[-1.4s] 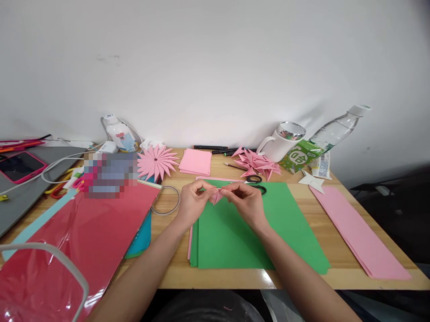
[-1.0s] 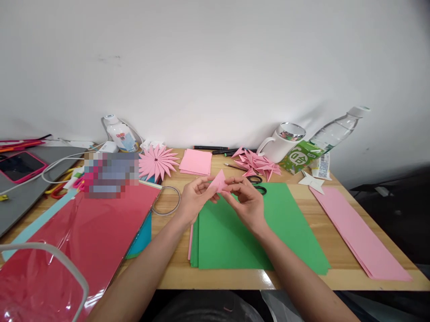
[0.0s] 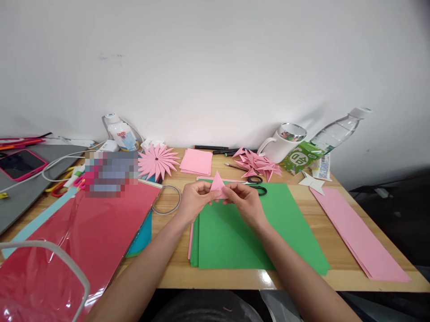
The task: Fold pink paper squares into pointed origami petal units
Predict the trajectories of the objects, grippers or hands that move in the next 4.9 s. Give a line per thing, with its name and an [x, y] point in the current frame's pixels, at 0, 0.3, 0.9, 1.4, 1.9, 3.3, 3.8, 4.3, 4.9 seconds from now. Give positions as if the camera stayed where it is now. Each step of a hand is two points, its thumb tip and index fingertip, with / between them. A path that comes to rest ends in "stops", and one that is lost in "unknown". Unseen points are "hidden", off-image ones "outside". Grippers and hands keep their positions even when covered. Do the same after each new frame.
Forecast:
right hand: [224, 190]/[223, 194] [225, 190]/[224, 195] [225, 188]/[224, 194] [221, 197]/[221, 195] [221, 198]/[223, 195] [225, 196]/[226, 191] [224, 198]/[227, 192] [226, 195]/[228, 193] [226, 195]/[223, 192]

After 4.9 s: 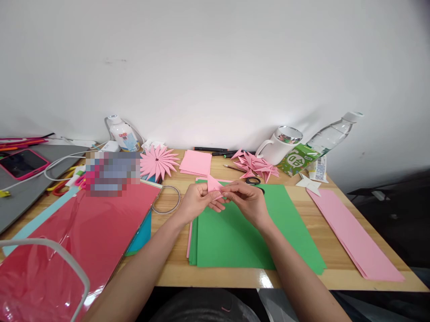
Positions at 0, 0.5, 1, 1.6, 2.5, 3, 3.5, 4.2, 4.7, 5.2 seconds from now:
folded pink paper petal: [214, 186] [214, 187] [215, 186] [214, 188] [213, 192] [211, 193] [210, 195] [217, 202] [220, 197] [220, 198]
left hand: [226, 194]/[224, 196] [226, 192]/[224, 195] [226, 193]/[225, 195] [225, 194]/[223, 197] [220, 196]/[221, 196] [215, 193]/[215, 190] [212, 196]/[211, 191] [220, 203]/[218, 188] [223, 198]/[219, 197] [222, 198]/[218, 201]
right hand: [224, 194]/[221, 192] [224, 194]/[222, 192] [227, 194]/[230, 189] [224, 195]/[223, 189] [223, 195]/[221, 192] [222, 197]/[221, 196] [223, 199]/[221, 196] [220, 198]/[220, 204] [222, 195]/[222, 202] [220, 194]/[222, 200]

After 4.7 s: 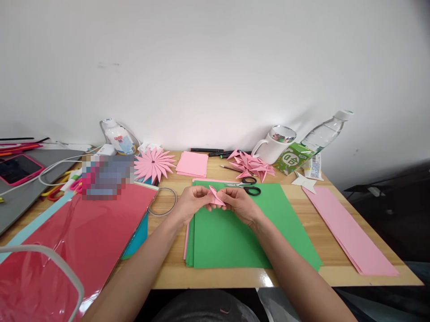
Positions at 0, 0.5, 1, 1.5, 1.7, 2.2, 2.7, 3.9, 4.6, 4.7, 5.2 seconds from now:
right hand: [217, 196]/[218, 203] [215, 195]/[217, 201] [217, 192]/[222, 202] [215, 193]/[216, 197] [216, 191]/[216, 195] [217, 193]/[220, 197] [215, 196]/[217, 199] [219, 190]/[220, 194] [217, 194]/[221, 194] [218, 194]/[221, 195] [216, 195]/[218, 197]

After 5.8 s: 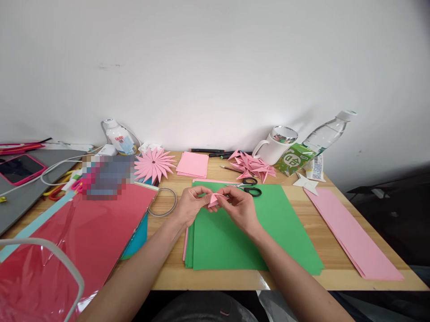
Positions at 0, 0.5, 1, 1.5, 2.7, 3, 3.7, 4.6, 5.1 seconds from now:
folded pink paper petal: [214, 200] [221, 188] [222, 186] [223, 185] [223, 190] stops
right hand: [216, 197]/[216, 199] [221, 188]/[223, 191] [222, 187]/[224, 190] [220, 191]/[224, 187] [216, 199]/[217, 187] [215, 201]/[216, 188] [216, 206]/[215, 191] [216, 205]/[218, 191] [218, 200]/[218, 191]

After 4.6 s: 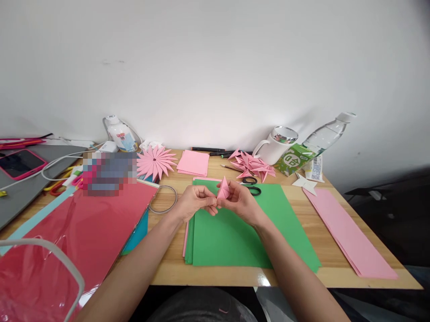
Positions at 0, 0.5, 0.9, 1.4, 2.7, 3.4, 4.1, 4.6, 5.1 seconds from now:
folded pink paper petal: [223, 191] [222, 191] [216, 188] [214, 190] [221, 188] [225, 189] [222, 186] [218, 189] [219, 187]
left hand: [221, 202]/[214, 202] [221, 199]/[215, 195] [215, 190]/[213, 195] [217, 192]/[215, 194] [219, 194]/[218, 191] [222, 193]/[217, 195] stops
right hand: [216, 202]/[218, 189] [218, 198]/[218, 190] [219, 191]/[221, 189] [218, 191]/[219, 193] [219, 190]/[220, 187] [220, 191]/[222, 189] [223, 188]/[225, 187] [225, 187]/[225, 188] [229, 183]/[227, 188]

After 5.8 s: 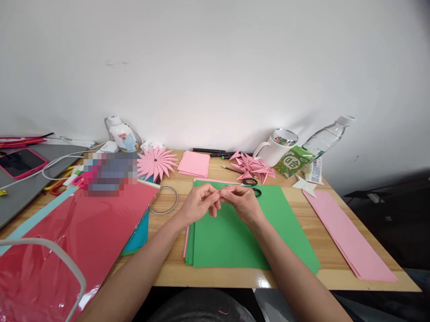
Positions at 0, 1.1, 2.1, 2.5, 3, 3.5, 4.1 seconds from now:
folded pink paper petal: [224, 191] [220, 191] [227, 187] [227, 189] [224, 194] [224, 187] [246, 165]
left hand: [224, 195]/[217, 201] [218, 193]/[215, 199] [224, 194]/[220, 202] [224, 195]/[221, 204] [226, 197]/[221, 207] [221, 190]/[215, 197] [203, 187]/[206, 180]
right hand: [222, 192]/[223, 194] [220, 196]/[217, 190] [223, 192]/[226, 189] [224, 191]/[228, 193] [230, 183]/[228, 193] [221, 191]/[224, 190] [256, 172]/[258, 171]

